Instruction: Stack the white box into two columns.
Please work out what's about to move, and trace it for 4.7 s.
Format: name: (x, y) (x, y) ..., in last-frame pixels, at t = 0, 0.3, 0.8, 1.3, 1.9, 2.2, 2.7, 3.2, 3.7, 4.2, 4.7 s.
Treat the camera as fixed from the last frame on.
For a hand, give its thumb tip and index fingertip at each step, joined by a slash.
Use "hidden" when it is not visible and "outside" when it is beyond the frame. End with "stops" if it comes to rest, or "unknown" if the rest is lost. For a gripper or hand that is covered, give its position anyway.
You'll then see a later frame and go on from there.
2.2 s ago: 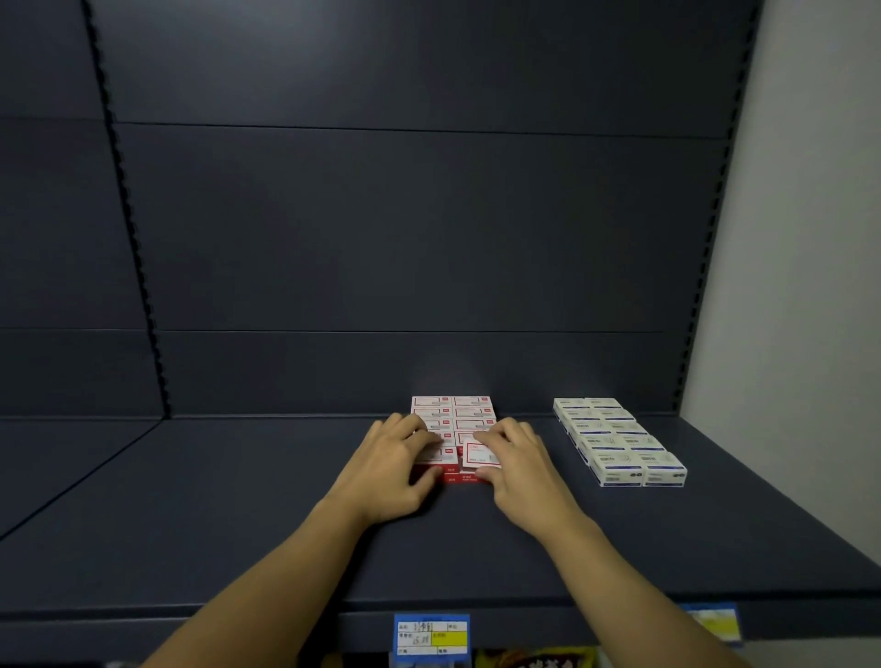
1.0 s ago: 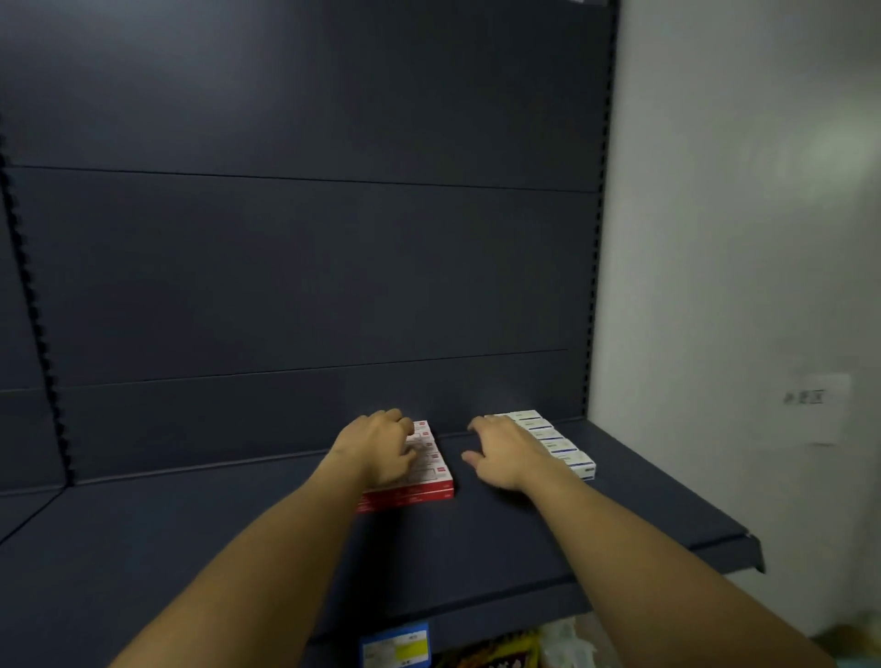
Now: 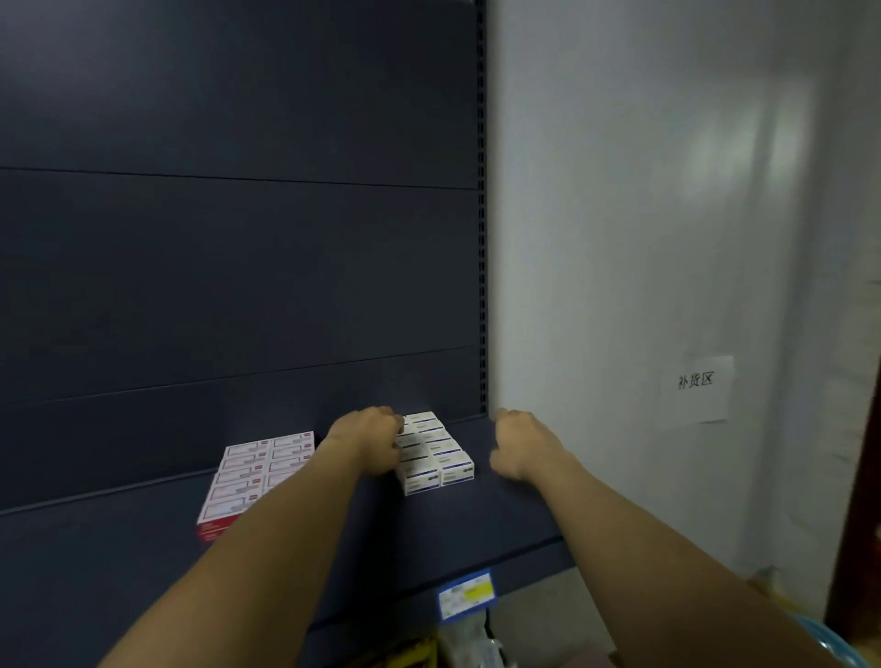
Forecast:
pair of white and blue boxes: (438, 470) (438, 470) (436, 470) (431, 472) (436, 487) (441, 501) stops
pair of white and blue boxes: (432, 450) (432, 450) (432, 450) (432, 450) (432, 450) (432, 450) (432, 450) (432, 450) (430, 457) (425, 469) (430, 480)
left hand: (395, 443)/(397, 429) (419, 454)/(417, 443) (419, 479)/(399, 452) (414, 482)/(400, 460) (417, 500)/(402, 477) (420, 513)/(404, 490) (419, 517)/(399, 490) (369, 474)/(369, 473) (399, 449)/(390, 464) (399, 459)/(389, 467) (409, 481)/(390, 490)
right hand: (499, 451)/(502, 428) (506, 448)/(502, 427) (457, 482)/(454, 454) (449, 480)/(456, 456) (459, 488)/(466, 474) (463, 505)/(470, 488) (466, 512)/(467, 491) (488, 453)/(491, 450) (460, 437)/(468, 453) (453, 459)/(463, 464) (458, 473)/(467, 475)

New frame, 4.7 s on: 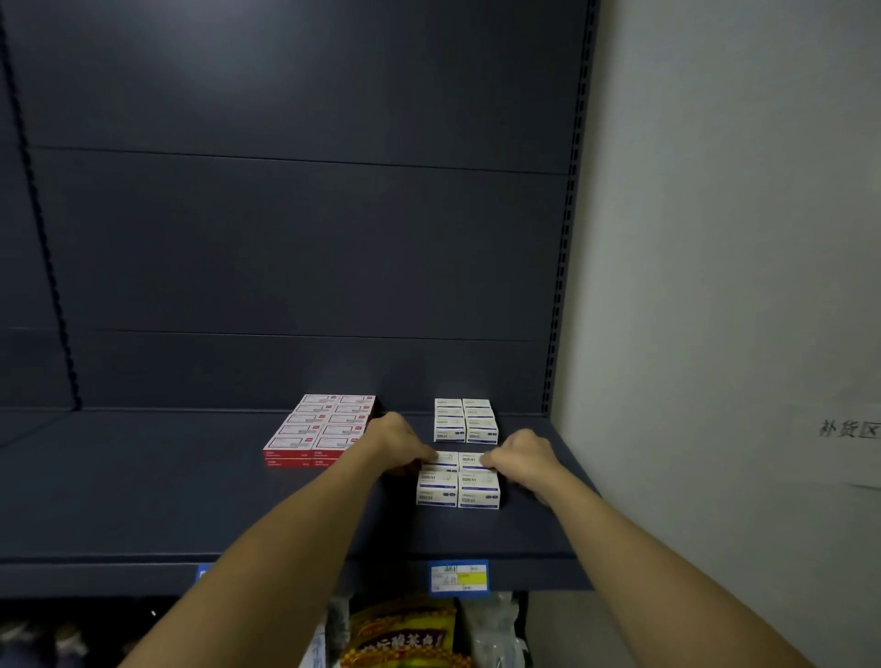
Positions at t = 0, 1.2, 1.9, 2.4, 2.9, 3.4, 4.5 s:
pair of white and blue boxes: (465, 430) (465, 430) (465, 430) (464, 430) (457, 440) (457, 447) (456, 448)
left hand: (438, 459)/(420, 462) (422, 447)/(414, 457) (429, 412)/(426, 417) (445, 419)/(431, 419) (443, 427)/(425, 427) (442, 438)/(420, 439) (416, 418)/(412, 425)
right hand: (486, 463)/(495, 467) (484, 446)/(495, 462) (496, 420)/(499, 431) (485, 424)/(492, 428) (478, 436)/(489, 440) (479, 444)/(490, 451) (496, 419)/(502, 430)

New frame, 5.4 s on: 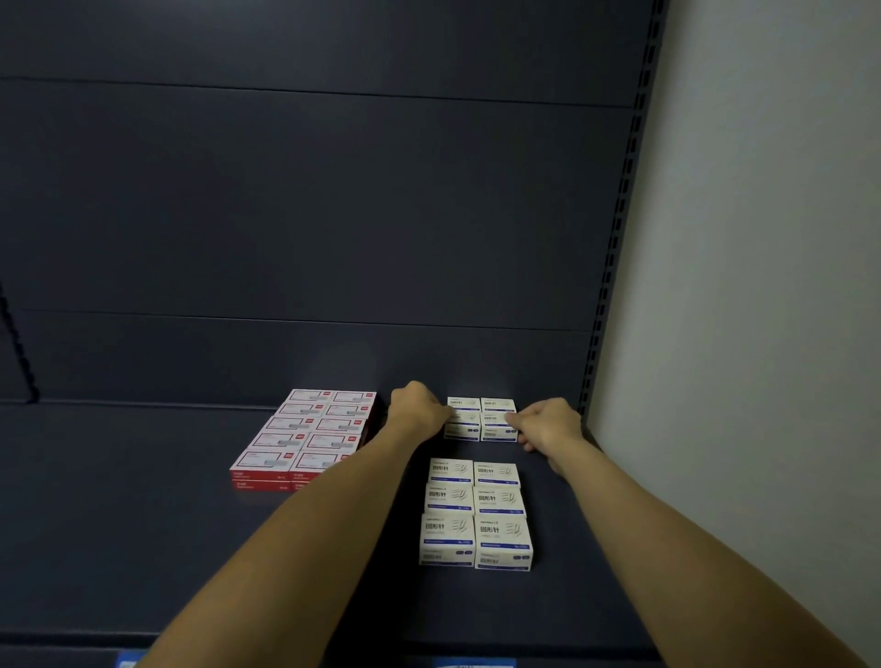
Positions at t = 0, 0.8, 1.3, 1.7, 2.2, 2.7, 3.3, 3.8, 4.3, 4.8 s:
pair of white and blue boxes: (480, 426) (475, 442) (472, 449) stops
pair of white and blue boxes: (480, 404) (480, 404) (480, 404) (480, 404) (480, 404) (480, 404) (480, 409) (477, 420) (473, 426) (471, 430)
left hand: (451, 409)/(440, 417) (451, 428)/(427, 428) (449, 446)/(440, 441) (445, 443)/(441, 441) (428, 420)/(425, 423) (430, 405)/(434, 411) (445, 397)/(443, 397) (447, 412)/(437, 400) (442, 419)/(440, 412) (444, 430)/(439, 426)
right hand: (508, 416)/(513, 425) (503, 438)/(513, 449) (500, 450)/(513, 461) (503, 450)/(515, 462) (517, 436)/(523, 450) (524, 413)/(526, 420) (514, 406)/(510, 408) (503, 414)/(511, 420) (503, 425)/(512, 429) (500, 435)/(512, 434)

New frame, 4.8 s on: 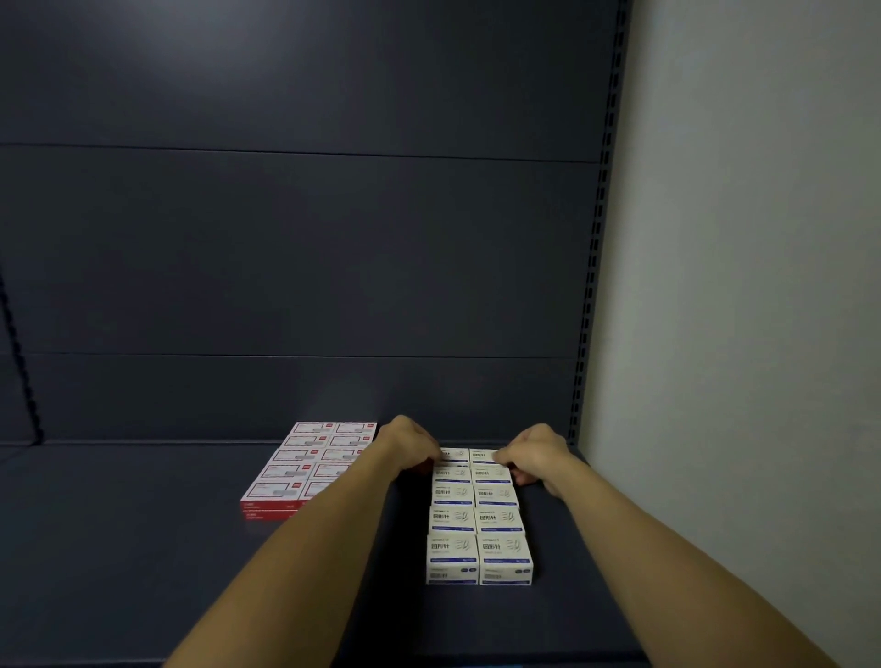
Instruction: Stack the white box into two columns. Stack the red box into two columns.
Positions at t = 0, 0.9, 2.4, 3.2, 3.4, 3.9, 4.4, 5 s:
bunch of four red and white boxes: (297, 500) (297, 500) (297, 500) (297, 500) (297, 500) (307, 500) (298, 503) (266, 555)
left hand: (444, 457)/(438, 453) (403, 452)/(410, 450) (264, 593)/(264, 576) (220, 523)/(215, 508) (247, 513)/(249, 477) (257, 509)/(254, 481) (245, 516)/(249, 492) (197, 575)/(201, 542)
right hand: (496, 459)/(508, 458) (522, 464)/(530, 451) (441, 586)/(446, 550) (331, 537)/(354, 513) (328, 526)/(349, 497) (340, 513)/(351, 496) (335, 519)/(348, 500) (301, 578)/(317, 556)

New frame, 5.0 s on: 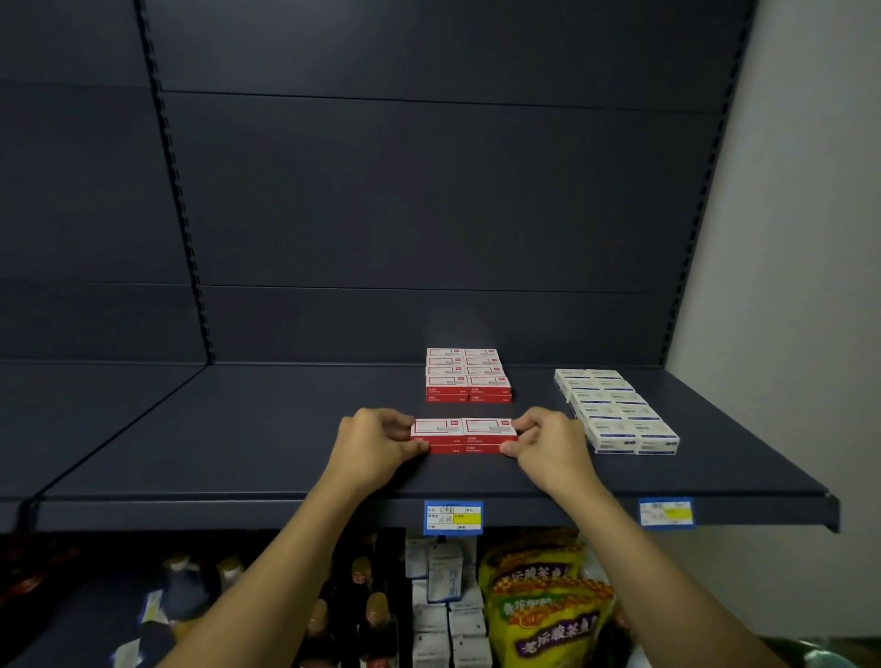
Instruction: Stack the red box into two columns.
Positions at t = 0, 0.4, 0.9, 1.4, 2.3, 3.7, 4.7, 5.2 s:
bunch of four red and white boxes: (468, 388) (468, 388) (468, 388) (468, 388) (468, 390) (463, 417) stops
left hand: (425, 445)/(414, 425) (424, 461)/(410, 423) (446, 461)/(443, 438) (441, 405)/(439, 403) (434, 378)/(417, 380) (424, 413)/(409, 402) (422, 424)/(418, 426) (422, 422)/(417, 423)
right hand: (503, 447)/(513, 432) (494, 464)/(512, 433) (486, 469)/(492, 443) (484, 410)/(499, 415) (501, 382)/(509, 385) (497, 418)/(510, 414) (498, 429)/(509, 419) (496, 429)/(502, 419)

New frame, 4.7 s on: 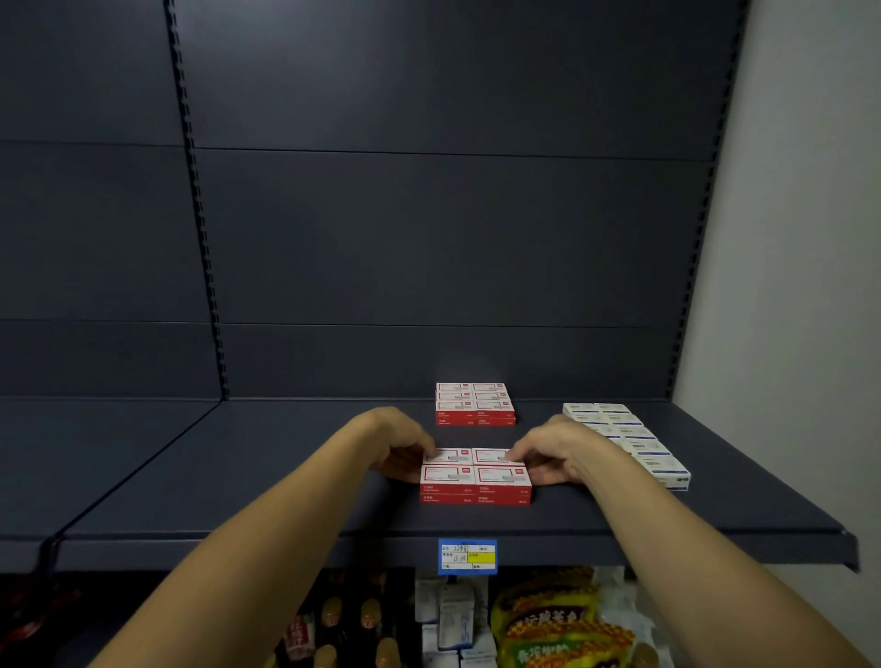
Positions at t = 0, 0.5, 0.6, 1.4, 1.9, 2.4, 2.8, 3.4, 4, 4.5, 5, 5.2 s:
bunch of four red and white boxes: (475, 412) (475, 412) (475, 412) (475, 412) (475, 412) (474, 410) (473, 415) (470, 433) (470, 439) stops
left hand: (434, 459)/(430, 461) (434, 457)/(429, 459) (434, 457)/(429, 459) (422, 415)/(410, 414) (429, 398)/(436, 399) (437, 402)/(439, 401) (436, 407)/(436, 408) (434, 424)/(430, 427) (433, 435)/(422, 437) (432, 438)/(418, 438) (425, 420)/(420, 431) (419, 416)/(416, 426)
right hand: (510, 464)/(519, 454) (508, 464)/(513, 454) (508, 464)/(513, 454) (520, 421)/(524, 426) (504, 397)/(508, 400) (505, 398)/(514, 400) (504, 403)/(512, 406) (502, 425)/(515, 426) (502, 434)/(511, 438) (499, 439)/(511, 441) (492, 413)/(484, 416) (487, 412)/(482, 421)

